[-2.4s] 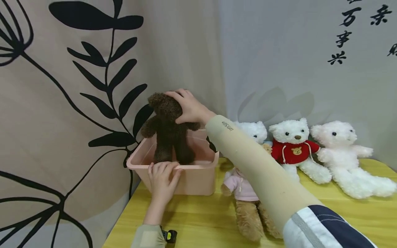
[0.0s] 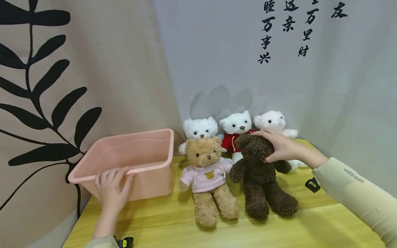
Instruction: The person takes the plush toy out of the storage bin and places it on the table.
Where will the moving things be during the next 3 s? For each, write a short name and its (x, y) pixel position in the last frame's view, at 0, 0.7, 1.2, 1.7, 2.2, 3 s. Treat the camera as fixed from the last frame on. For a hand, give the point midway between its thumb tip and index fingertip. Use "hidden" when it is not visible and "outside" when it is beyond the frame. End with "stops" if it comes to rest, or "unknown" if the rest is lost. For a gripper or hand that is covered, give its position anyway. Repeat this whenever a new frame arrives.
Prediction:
right hand: (253, 147) (249, 152) (245, 147) (242, 150) (239, 147) (241, 145)

